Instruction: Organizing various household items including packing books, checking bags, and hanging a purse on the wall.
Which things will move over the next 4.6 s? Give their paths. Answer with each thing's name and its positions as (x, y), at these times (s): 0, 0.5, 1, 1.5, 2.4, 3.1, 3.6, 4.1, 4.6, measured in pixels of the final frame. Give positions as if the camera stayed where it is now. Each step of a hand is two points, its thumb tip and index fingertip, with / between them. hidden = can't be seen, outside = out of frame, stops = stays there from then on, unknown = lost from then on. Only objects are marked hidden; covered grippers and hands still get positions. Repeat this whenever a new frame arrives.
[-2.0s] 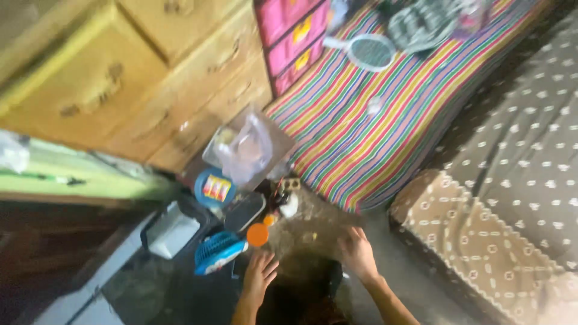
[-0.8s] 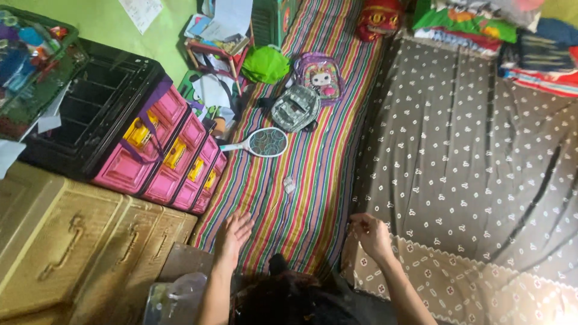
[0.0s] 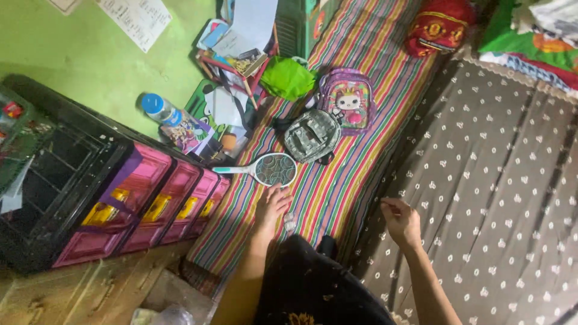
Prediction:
green camouflage backpack: (312, 136) (312, 136) (312, 136) (312, 136) (307, 131) (298, 136) (297, 133) (299, 134) (262, 155)
purple cartoon backpack: (346, 101) (346, 101) (346, 101) (346, 101) (346, 101) (346, 101) (344, 108) (340, 87) (298, 75)
left hand: (276, 191)/(280, 185) (293, 119)/(296, 119) (274, 85)/(277, 87) (294, 81)/(290, 86) (304, 103)/(301, 107) (302, 121)/(291, 128) (298, 119)/(288, 126) (292, 129)/(287, 134) (250, 157)/(249, 161)
right hand: (384, 204)/(385, 200) (362, 105)/(361, 100) (349, 49)/(346, 49) (335, 58)/(334, 61) (320, 118)/(322, 111) (328, 91)/(326, 85) (341, 83)/(344, 77) (343, 73)/(340, 69) (306, 60)/(299, 53)

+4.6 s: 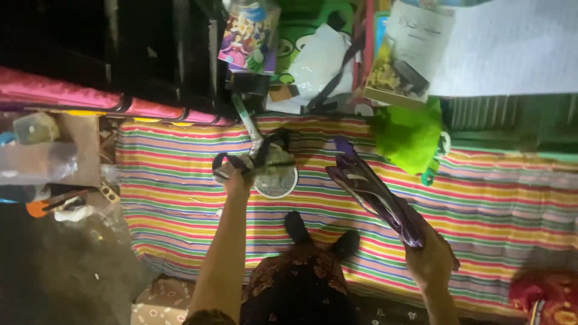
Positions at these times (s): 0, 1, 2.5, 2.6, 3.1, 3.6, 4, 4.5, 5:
green camouflage backpack: (265, 164) (237, 126) stops
purple cartoon backpack: (384, 199) (305, 97) (322, 84) (323, 87) (313, 83) (315, 98) (326, 88) (332, 75) (357, 51)
book with Arabic title: (408, 54) (408, 54) (437, 29) outside (433, 9) outside outside outside outside
left hand: (239, 165)/(238, 161) (333, 156)/(320, 125) (362, 54)/(353, 50) (361, 55)/(350, 50) (357, 72)/(337, 63) (351, 94)/(322, 81) (362, 71)/(338, 62) (373, 48)/(352, 37) (415, 10)/outside
right hand: (401, 232)/(414, 211) (291, 117)/(310, 90) (440, 64)/(445, 60) (473, 35)/(477, 29) (430, 40)/(440, 37) (432, 1)/outside (429, 8)/outside outside outside

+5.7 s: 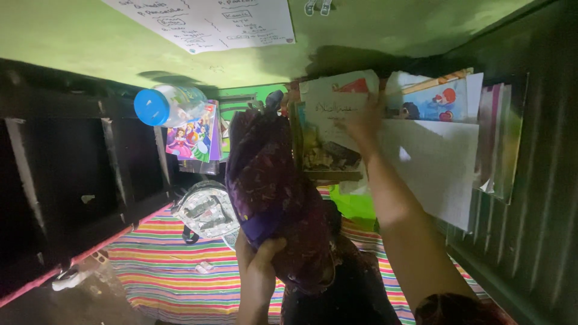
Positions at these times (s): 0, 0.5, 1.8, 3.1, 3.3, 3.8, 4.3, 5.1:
book with Arabic title: (332, 135) (329, 138) (366, 119) (332, 114) (329, 117) (344, 115) (328, 128) (324, 126)
open white notebook: (428, 169) (428, 169) (453, 114) (457, 129) stops
left hand: (278, 240)/(272, 219) (278, 238)/(271, 217) (279, 233)/(275, 213) (265, 238)/(262, 217) (265, 239)/(264, 221) (261, 237)/(259, 218) (261, 238)/(259, 217) (260, 233)/(257, 212)
right hand: (334, 122)/(353, 97) (332, 116)/(359, 94) (483, 175)/(460, 183) (337, 118)/(354, 116) (332, 123)/(341, 118) (350, 120)/(363, 119) (331, 134)/(356, 107) (339, 122)/(376, 112)

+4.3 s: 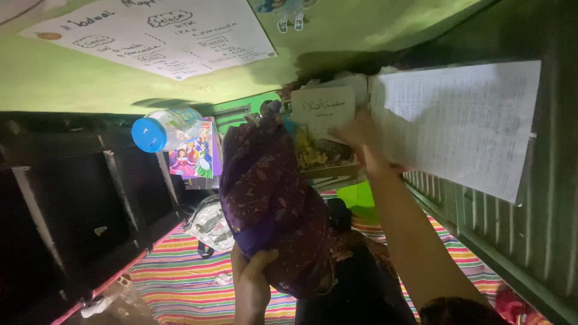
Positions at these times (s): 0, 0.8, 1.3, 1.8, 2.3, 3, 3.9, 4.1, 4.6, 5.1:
purple cartoon backpack: (271, 208) (272, 204) (274, 202) (296, 214) (448, 137) (454, 107) (391, 163) (344, 221) (465, 65) (465, 65)
book with Arabic title: (324, 131) (320, 129) (318, 133) (374, 153) (443, 132) hidden hidden hidden hidden hidden
left hand: (269, 253)/(265, 231) (268, 249)/(263, 227) (272, 245)/(268, 225) (286, 266)/(280, 237) (417, 171)/(418, 146) (439, 152)/(443, 132) (254, 295)/(260, 277) (212, 324)/(214, 307) outside (191, 324)/(181, 318)
right hand: (329, 134)/(351, 104) (335, 121)/(372, 106) (327, 130)/(341, 120) (383, 153)/(387, 155) (402, 155)/(407, 144) (492, 147)/(525, 115) (450, 192)/(485, 163) (318, 223)/(321, 201) (203, 261)/(192, 251) (203, 227)/(196, 224)

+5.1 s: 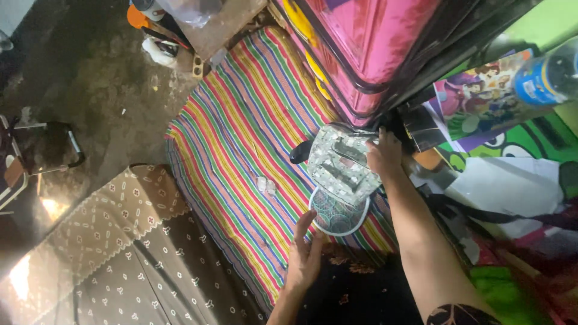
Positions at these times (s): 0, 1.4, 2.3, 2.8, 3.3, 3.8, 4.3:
green camouflage backpack: (344, 163) (349, 177) outside outside outside outside outside
white mosquito swatter racket: (340, 211) (340, 211) (340, 211) (340, 211) (340, 211) (340, 211) (347, 184)
left hand: (320, 231)/(311, 208) (353, 233)/(340, 207) outside outside outside (469, 279)/(445, 242) (345, 209)/(330, 186)
right hand: (369, 152)/(366, 141) (379, 173)/(383, 170) outside outside outside (496, 219)/(521, 198) (364, 163)/(368, 158)

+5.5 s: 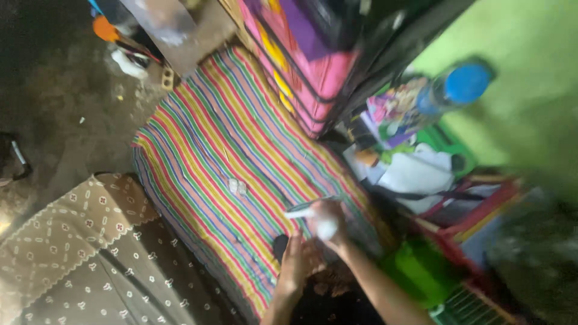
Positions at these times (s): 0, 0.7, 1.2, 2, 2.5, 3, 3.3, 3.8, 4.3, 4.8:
white mosquito swatter racket: (316, 212) (134, 300) outside outside outside outside outside outside outside outside
left hand: (297, 234)/(297, 223) outside outside outside outside outside outside outside outside outside
right hand: (309, 218)/(312, 212) (195, 322)/(184, 294) (214, 307)/(215, 285) outside outside outside outside outside outside outside

